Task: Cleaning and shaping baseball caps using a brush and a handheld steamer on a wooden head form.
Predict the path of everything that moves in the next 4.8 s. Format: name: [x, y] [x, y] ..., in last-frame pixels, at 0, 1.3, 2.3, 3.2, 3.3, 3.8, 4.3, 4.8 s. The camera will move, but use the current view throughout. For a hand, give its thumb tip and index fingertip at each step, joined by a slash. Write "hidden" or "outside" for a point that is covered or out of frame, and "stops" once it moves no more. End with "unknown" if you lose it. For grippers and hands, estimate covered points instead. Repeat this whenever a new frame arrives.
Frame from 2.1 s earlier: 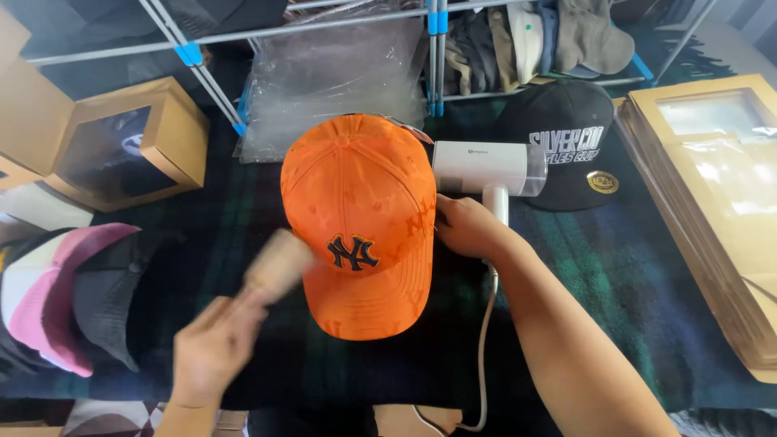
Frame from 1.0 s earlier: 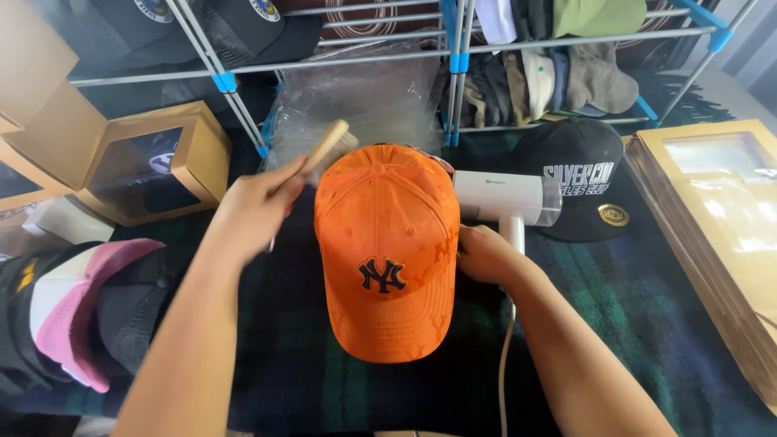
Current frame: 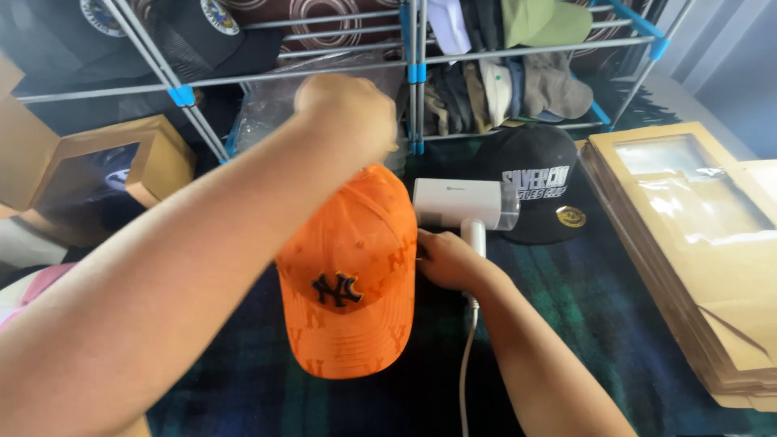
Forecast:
wooden brush: [391, 155] [270, 222] hidden [265, 258] stops
white handheld steamer: [466, 209] [486, 170] [502, 180] [531, 168] [515, 216] [521, 133] [334, 155] [326, 124]
left hand: [357, 155]/[369, 130] [273, 230]/[277, 233] [245, 212]/[278, 179] [248, 213]/[279, 181] [251, 214]/[274, 182] [244, 219]/[270, 184] [215, 215]/[266, 187] [187, 217]/[262, 188]
right hand: [413, 259]/[407, 244] [478, 215]/[484, 207] [496, 236]/[504, 238] [511, 232]/[536, 185] [530, 287]/[514, 210] [532, 200]/[595, 187] [368, 183]/[349, 151] [363, 140]/[317, 100]

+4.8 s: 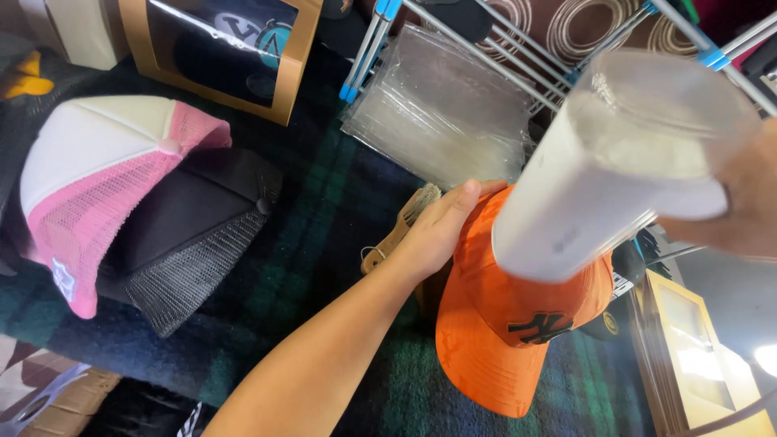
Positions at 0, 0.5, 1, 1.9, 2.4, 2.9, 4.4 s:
white handheld steamer: [613, 170] [586, 120] [602, 116] [648, 239] [614, 270] stops
left hand: [472, 180]/[505, 183] [478, 184]/[505, 184] [492, 197]/[507, 186] [511, 214]/[514, 184] [495, 215]/[509, 192] [468, 269]/[477, 202] [497, 338]/[475, 327]
right hand: [652, 212]/[637, 150] [636, 165]/[640, 149] [640, 171]/[650, 161] [602, 281]/[603, 240] [531, 276]/[521, 276] [583, 318]/[568, 279] [549, 331]/[541, 344]

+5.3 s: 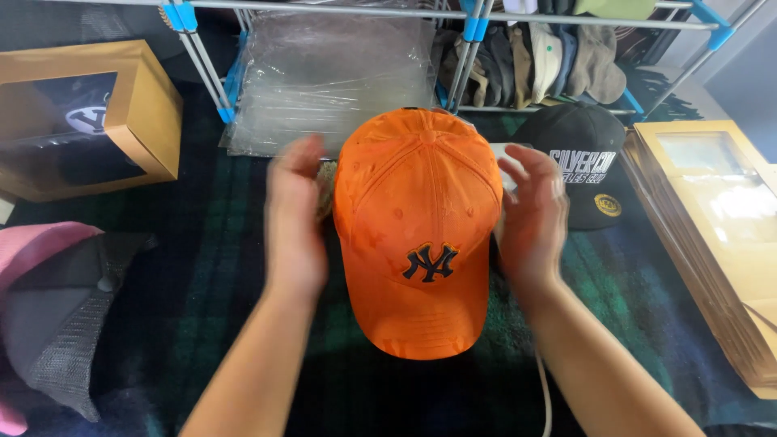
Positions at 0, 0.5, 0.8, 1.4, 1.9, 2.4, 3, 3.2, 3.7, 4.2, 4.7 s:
orange NY baseball cap: [418, 228] [418, 228] [418, 228] [418, 228] [418, 228] [418, 228] [418, 228] [420, 229] [423, 223] [425, 214] [444, 187]
left hand: [290, 161]/[306, 135] [350, 196]/[334, 141] [336, 185]/[354, 146] [329, 178]/[350, 144] [330, 177]/[353, 145] [329, 179]/[350, 147] [339, 196]/[353, 170] [359, 257]/[360, 170] [368, 262]/[361, 170] [352, 245]/[338, 160] [360, 249]/[330, 149]
right hand: [508, 186]/[489, 178] [510, 197]/[492, 160] [505, 194]/[488, 154] [519, 195]/[474, 175] [516, 204]/[474, 183] [482, 227]/[460, 186] [474, 256]/[460, 187] [483, 247]/[463, 189] [482, 251]/[464, 196] [499, 226]/[500, 158] [532, 214]/[524, 147]

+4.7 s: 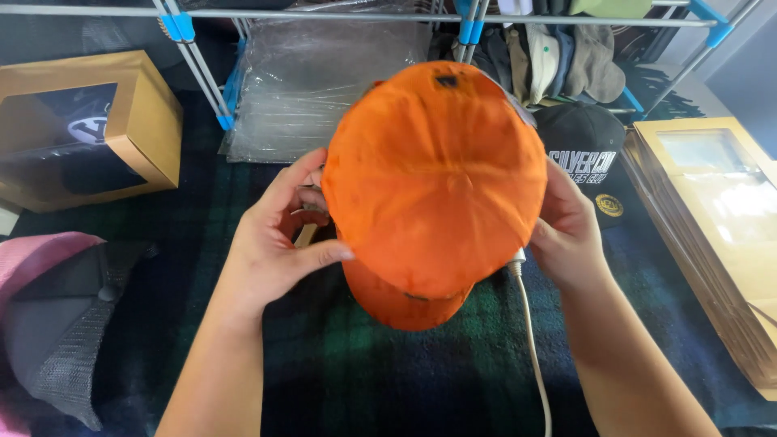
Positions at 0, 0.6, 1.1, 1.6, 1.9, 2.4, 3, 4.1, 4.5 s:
orange NY baseball cap: [433, 192] [440, 233] [434, 309] [421, 267] [416, 263] [428, 246] [422, 258] [433, 263] [417, 263]
left hand: [353, 254]/[322, 156] [354, 303]/[345, 207] [320, 338]/[284, 305] [346, 241]/[344, 230] [347, 231]/[345, 225] [459, 286]/[450, 228] [393, 239]/[402, 193] [404, 269]/[406, 215] [374, 246]/[343, 167]
right hand: [523, 217]/[516, 150] [559, 210]/[557, 185] [588, 273]/[566, 255] [506, 202]/[502, 197] [491, 205]/[486, 204] [502, 202]/[494, 195] [496, 222]/[492, 163] [528, 175]/[532, 152] [514, 205]/[506, 177]

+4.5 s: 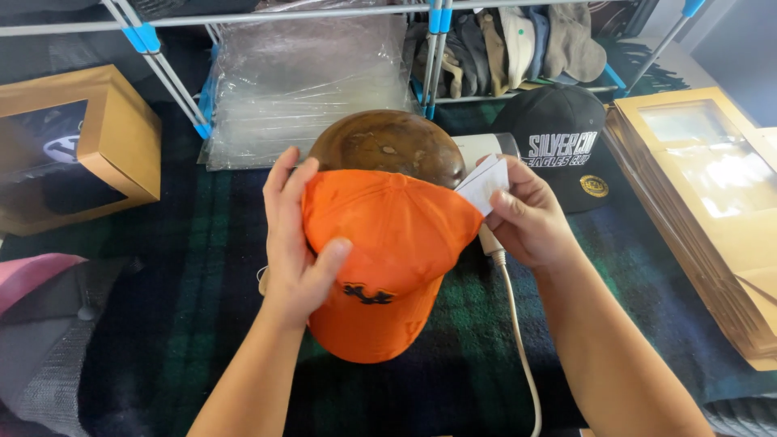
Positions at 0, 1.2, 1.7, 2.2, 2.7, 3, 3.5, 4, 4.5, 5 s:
orange NY baseball cap: [386, 257] [258, 403] [271, 415] [268, 414] [274, 411] [292, 393] [304, 377] [318, 360] [338, 291] [391, 216]
left hand: [346, 243]/[311, 166] [248, 227]/[326, 232] [255, 236]/[332, 236] [253, 236]/[328, 239] [252, 235]/[327, 237] [258, 220]/[323, 240] [257, 217]/[316, 240] [251, 206]/[305, 231] [242, 198]/[256, 243] [278, 187]/[310, 207]
right hand: [488, 192]/[480, 164] outside [387, 377]/[371, 379] [389, 375]/[375, 393] [387, 370]/[378, 364] [401, 355]/[397, 329] [407, 345]/[405, 327] [420, 322]/[412, 311] [465, 336]/[455, 240] [486, 231]/[547, 162]

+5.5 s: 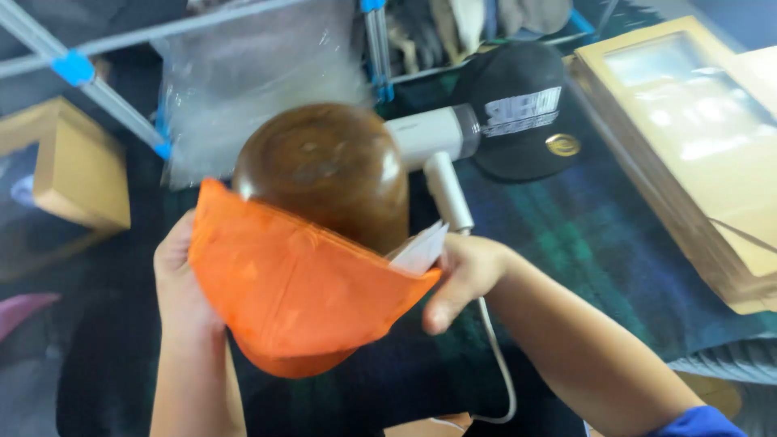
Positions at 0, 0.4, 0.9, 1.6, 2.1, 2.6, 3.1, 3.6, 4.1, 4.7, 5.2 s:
orange NY baseball cap: [303, 282] [567, 141] [543, 99] [516, 106] [518, 109] [516, 113] [524, 81] [601, 61] [544, 88] [450, 100] [468, 58]
black cap with white lettering: [518, 112] [518, 112] [518, 112] hidden hidden hidden [450, 59] [520, 33] [462, 3] [523, 62] [572, 46]
left hand: [213, 230]/[224, 230] [542, 247]/[506, 151] [477, 129]/[490, 120] [536, 191]/[499, 138] [526, 191]/[507, 154] [526, 196]/[493, 146] [536, 149]/[495, 116] [521, 100]/[525, 113] [436, 57]/[447, 50] [510, 123]/[493, 101] [529, 122]/[520, 98]
right hand: [436, 334]/[378, 297] [586, 107]/[553, 83] [623, 80]/[620, 81] [562, 107]/[578, 97] [570, 123]/[581, 101] [562, 129]/[588, 105] [590, 93]/[592, 90] [625, 71]/[593, 67] [600, 105]/[592, 98] [577, 100]/[571, 88] [598, 90]/[574, 81]

